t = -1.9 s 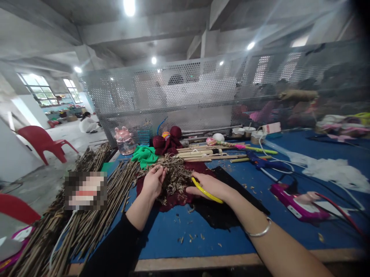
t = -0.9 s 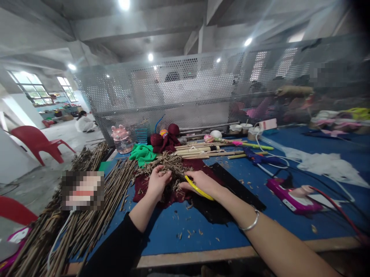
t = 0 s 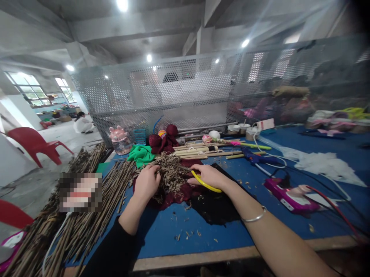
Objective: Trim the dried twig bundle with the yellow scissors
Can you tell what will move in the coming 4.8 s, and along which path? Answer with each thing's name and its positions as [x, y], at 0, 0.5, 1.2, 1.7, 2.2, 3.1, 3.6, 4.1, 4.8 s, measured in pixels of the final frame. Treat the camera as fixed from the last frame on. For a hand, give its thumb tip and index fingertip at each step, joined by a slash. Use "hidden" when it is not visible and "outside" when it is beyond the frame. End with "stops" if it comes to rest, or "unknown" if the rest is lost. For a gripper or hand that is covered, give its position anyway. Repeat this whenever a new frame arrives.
scissors with yellow and red handles: [197, 178] [194, 178] [192, 180] [192, 180] [191, 179] [190, 179] [188, 183] stops
left hand: [159, 174]/[161, 167] [158, 180]/[156, 181] [173, 177]/[169, 169] [167, 174]/[166, 165] [166, 172]/[167, 169] [165, 176]/[167, 172] [168, 174]/[165, 169] [170, 175]/[167, 173] [172, 178]/[167, 178]
right hand: [189, 182]/[191, 172] [185, 178]/[189, 171] [185, 178]/[188, 171] [184, 177]/[187, 172] [182, 176]/[184, 169] [182, 182]/[185, 172] [182, 198]/[181, 174] [181, 195]/[182, 172] [179, 187]/[187, 186]

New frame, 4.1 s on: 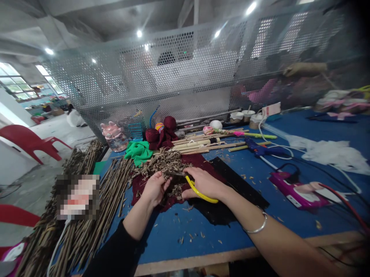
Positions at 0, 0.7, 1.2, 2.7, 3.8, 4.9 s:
scissors with yellow and red handles: [190, 182] [190, 184] [190, 183] [191, 184] [189, 185] [199, 175]
left hand: [170, 175]/[167, 174] [173, 179]/[167, 179] [171, 175]/[167, 174] [168, 174]/[159, 175] [172, 177]/[162, 176] [155, 175]/[155, 166]
right hand: [183, 198]/[182, 171] [180, 189]/[189, 186] [181, 186]/[188, 183] [180, 189]/[189, 182] [178, 194]/[186, 183] [189, 182]/[193, 172]

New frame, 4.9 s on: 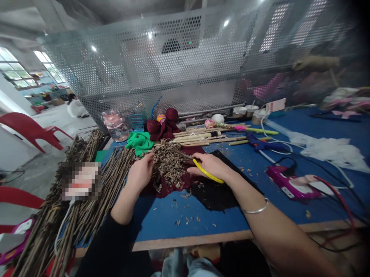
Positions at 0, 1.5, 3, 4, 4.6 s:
scissors with yellow and red handles: [198, 165] [204, 164] [194, 171] [197, 179] [195, 178]
left hand: [155, 163]/[156, 156] [166, 160]/[166, 155] [170, 165]/[163, 165] [167, 164]/[162, 165] [172, 168]/[165, 169]
right hand: [188, 171]/[192, 162] [192, 164]/[200, 170] [175, 166]/[189, 180] [184, 163]/[190, 183] [178, 166]/[187, 184]

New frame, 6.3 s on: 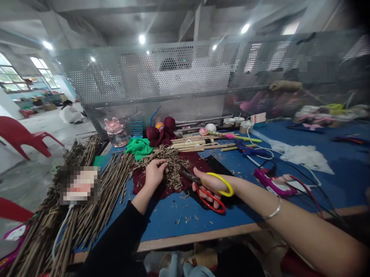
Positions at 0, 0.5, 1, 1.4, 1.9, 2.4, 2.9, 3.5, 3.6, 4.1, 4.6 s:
scissors with yellow and red handles: [205, 185] [190, 179] [200, 175] [203, 174] [198, 166] [189, 174] [202, 169] [201, 181] [198, 178] [190, 176] [202, 172]
left hand: [166, 164]/[166, 162] [170, 168]/[167, 168] [160, 160]/[161, 156] [167, 166]/[163, 161] [168, 168]/[162, 161] [165, 170]/[162, 162] [173, 179]/[169, 162] [165, 167]/[165, 164] [166, 168]/[165, 163] [166, 172]/[167, 170] [159, 168]/[163, 156]
right hand: [193, 168]/[195, 191] [178, 164]/[182, 185] [190, 162]/[193, 179] [190, 176]/[201, 181] [186, 167]/[196, 172] [178, 178]/[189, 178] [191, 158]/[192, 172] [188, 165]/[193, 186] [183, 164]/[190, 185] [175, 170]/[186, 185] [189, 162]/[192, 175]

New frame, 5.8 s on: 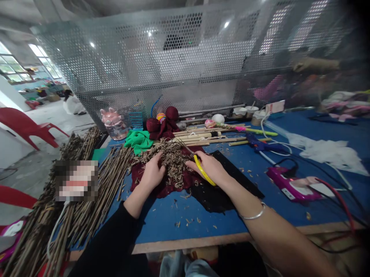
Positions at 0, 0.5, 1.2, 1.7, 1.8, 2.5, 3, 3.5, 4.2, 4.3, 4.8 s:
scissors with yellow and red handles: [198, 163] [198, 163] [203, 159] [204, 159] [204, 159] [210, 169] [195, 180] [184, 174] [195, 175] [191, 173] [188, 181]
dried twig bundle: [172, 160] [168, 161] [169, 162] [164, 157] [162, 157] [168, 160] [166, 160] [165, 162] [167, 162] [166, 162] [163, 159]
left hand: [162, 166]/[164, 154] [152, 175]/[149, 171] [151, 169]/[152, 169] [188, 161]/[185, 160] [182, 160]/[181, 160] [173, 181]/[168, 154] [166, 172]/[160, 158] [163, 169]/[167, 167] [167, 161]/[162, 156] [168, 160]/[167, 160] [171, 164]/[170, 170]
right hand: [186, 163]/[194, 158] [187, 162]/[196, 158] [195, 156]/[203, 157] [195, 155]/[203, 156] [195, 156]/[203, 156] [198, 153]/[195, 171] [180, 160]/[185, 187] [170, 160]/[179, 180] [178, 166]/[189, 178] [176, 173]/[190, 180] [174, 182]/[185, 177]

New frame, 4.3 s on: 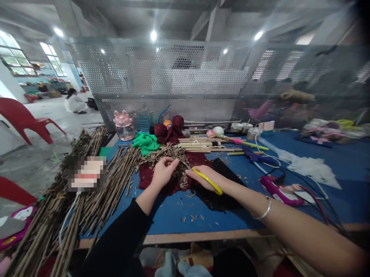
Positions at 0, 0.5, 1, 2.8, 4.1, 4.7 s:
scissors with yellow and red handles: [198, 173] [194, 181] [195, 182] [200, 170] [193, 177] [193, 176]
left hand: [177, 160]/[175, 162] [179, 165]/[178, 171] [178, 169]/[177, 174] [171, 153]/[170, 155] [179, 161]/[175, 159] [175, 162]/[170, 157]
right hand: [185, 172]/[195, 180] [182, 180]/[190, 178] [183, 179]/[191, 183] [192, 173]/[197, 166] [184, 174]/[189, 173] [184, 183]/[188, 165]

